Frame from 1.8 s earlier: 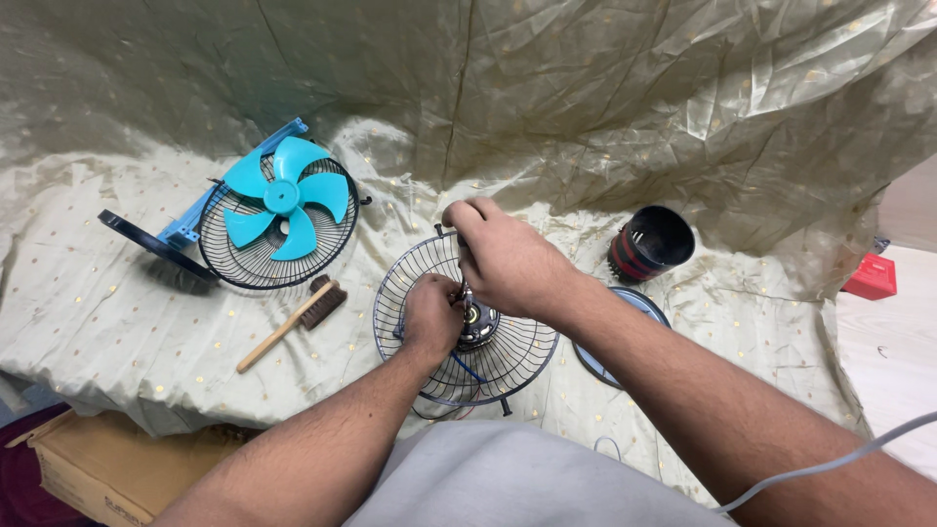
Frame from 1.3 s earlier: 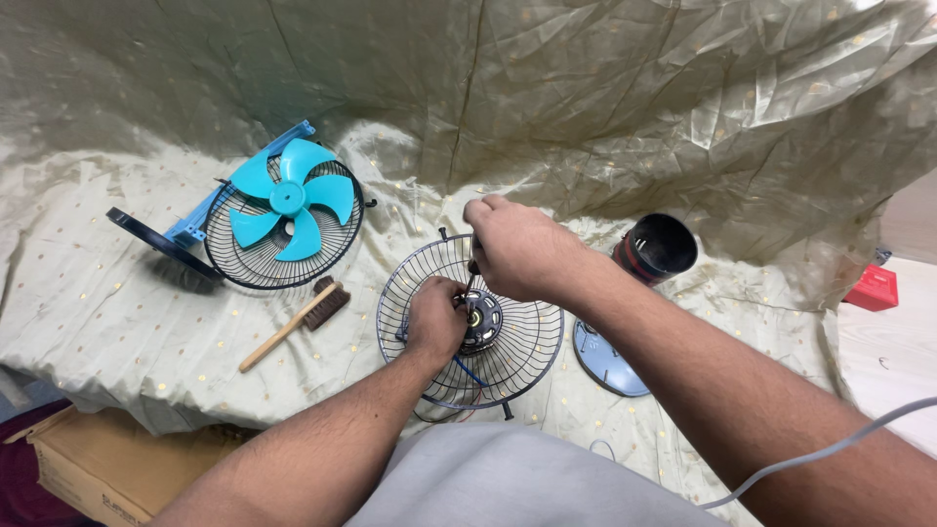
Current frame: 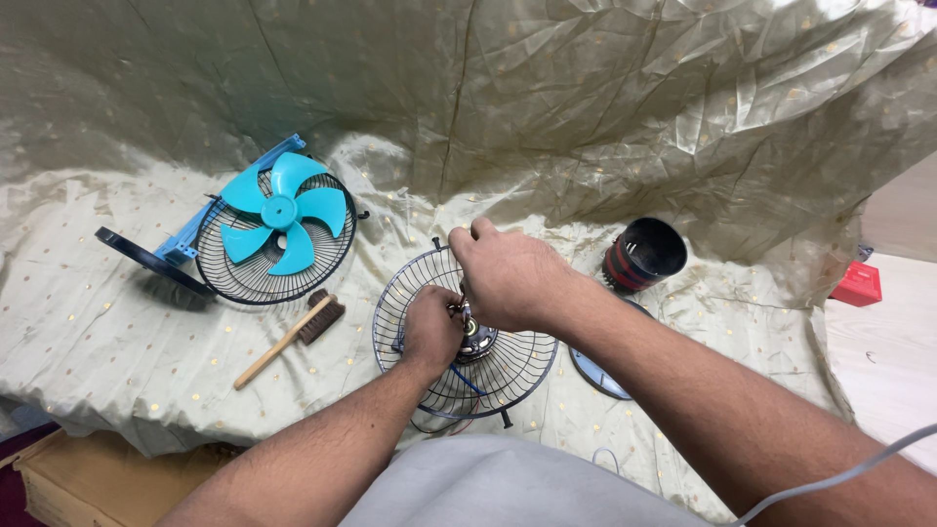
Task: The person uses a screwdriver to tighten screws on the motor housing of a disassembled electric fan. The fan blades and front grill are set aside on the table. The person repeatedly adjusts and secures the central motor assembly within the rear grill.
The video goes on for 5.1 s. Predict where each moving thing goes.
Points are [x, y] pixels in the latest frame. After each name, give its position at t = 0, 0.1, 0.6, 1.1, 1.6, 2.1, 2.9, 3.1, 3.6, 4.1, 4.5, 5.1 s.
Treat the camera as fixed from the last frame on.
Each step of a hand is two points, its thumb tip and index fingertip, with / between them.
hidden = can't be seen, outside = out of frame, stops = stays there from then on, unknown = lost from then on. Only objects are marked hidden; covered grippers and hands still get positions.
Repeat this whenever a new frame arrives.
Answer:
right hand: [473, 294]/[469, 249] [475, 283]/[474, 265] [476, 291]/[464, 262] [474, 280]/[491, 263] [463, 280]/[481, 261] [453, 276]/[478, 266] [469, 303]/[463, 256] [453, 286]/[483, 268] [465, 282]/[495, 254] [449, 287]/[479, 257] [462, 261]/[494, 260] [487, 288]/[473, 250]

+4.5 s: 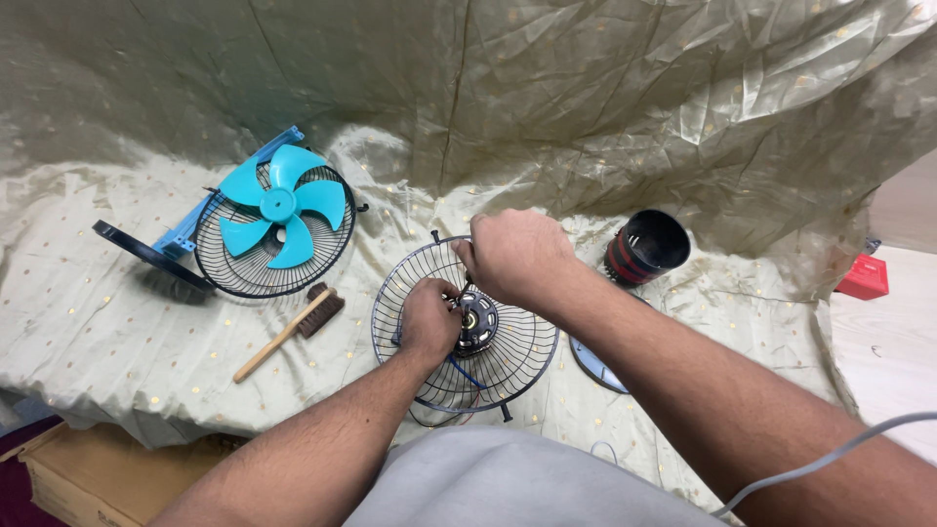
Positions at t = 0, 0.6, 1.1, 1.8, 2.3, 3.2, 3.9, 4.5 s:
right hand: [460, 251]/[492, 250] [485, 278]/[471, 240] [472, 262]/[472, 236] [457, 253]/[490, 239] [468, 256]/[496, 235] [477, 254]/[494, 218] [477, 266]/[468, 227] [462, 250]/[457, 203]

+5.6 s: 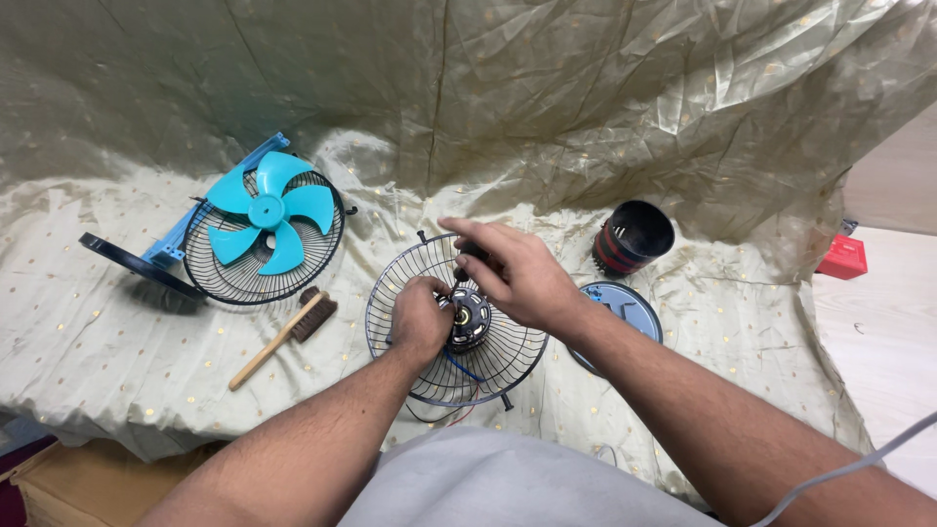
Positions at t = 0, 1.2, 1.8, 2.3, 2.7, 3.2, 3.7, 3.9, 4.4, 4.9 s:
black-handled screwdriver: [463, 271] [484, 262] [461, 265] [447, 266] [448, 261] [447, 265] [451, 264] [452, 268] stops
right hand: [464, 265]/[448, 222] [492, 225]/[496, 218] [459, 261]/[458, 222] [443, 258]/[424, 216] [444, 250]/[436, 201] [449, 259]/[433, 202] [457, 257]/[438, 184] [449, 266]/[431, 221] [439, 261]/[434, 231] [452, 257]/[449, 226]

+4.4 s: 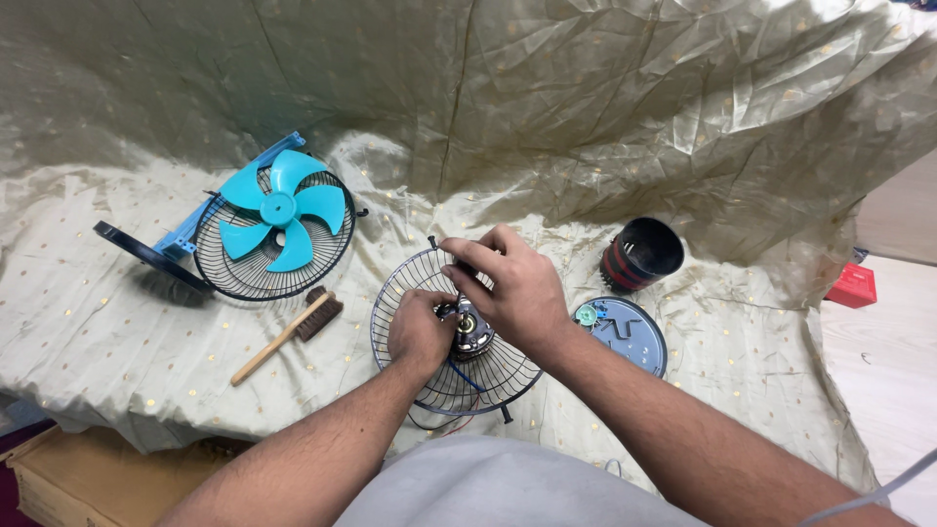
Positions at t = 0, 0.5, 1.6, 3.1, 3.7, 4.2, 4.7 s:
black-handled screwdriver: [463, 281] [467, 280] [467, 276] [473, 273] [463, 280] [448, 285] [490, 262]
right hand: [448, 271]/[444, 241] [461, 268]/[459, 237] [479, 262]/[466, 214] [484, 252]/[481, 207] [466, 272]/[449, 227] [434, 289]/[434, 254] [508, 252]/[507, 196]

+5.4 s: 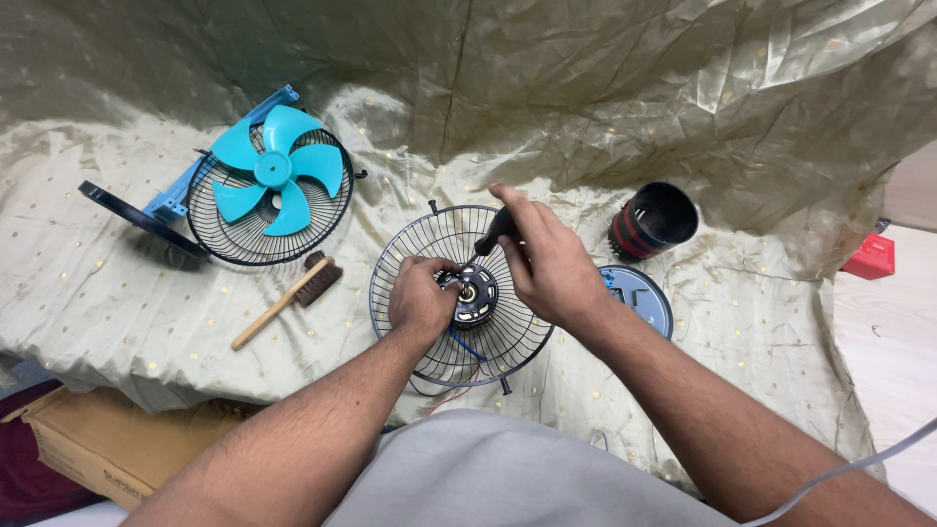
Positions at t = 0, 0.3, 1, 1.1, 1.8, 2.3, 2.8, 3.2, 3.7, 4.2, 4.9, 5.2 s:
black-handled screwdriver: [485, 246] [465, 244] [473, 235] [479, 237] [465, 241] [473, 244] [482, 240] [483, 243] [473, 248] [475, 244] [485, 246] [488, 244]
right hand: [505, 243]/[498, 185] [477, 232]/[449, 163] [476, 207]/[477, 189] [479, 206]/[501, 207] [460, 223]/[451, 197] [476, 228]/[479, 222] [494, 231]/[495, 210] [492, 236]/[500, 204] [475, 237]/[488, 206] [471, 207]/[507, 229] [492, 230]/[500, 227] [499, 234]/[514, 204]

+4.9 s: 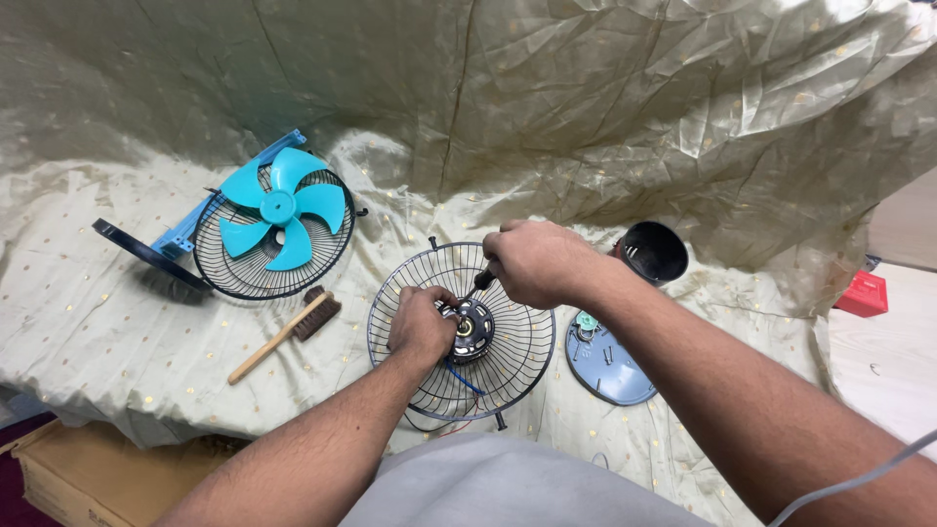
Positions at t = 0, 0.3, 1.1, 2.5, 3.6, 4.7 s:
black-handled screwdriver: [483, 280] [486, 278] [467, 278] [457, 281] [461, 277] [481, 285]
right hand: [490, 265]/[497, 261] [497, 268]/[511, 240] [462, 256]/[471, 244] [464, 275]/[445, 210] [463, 251]/[461, 222] [498, 287]/[513, 272]

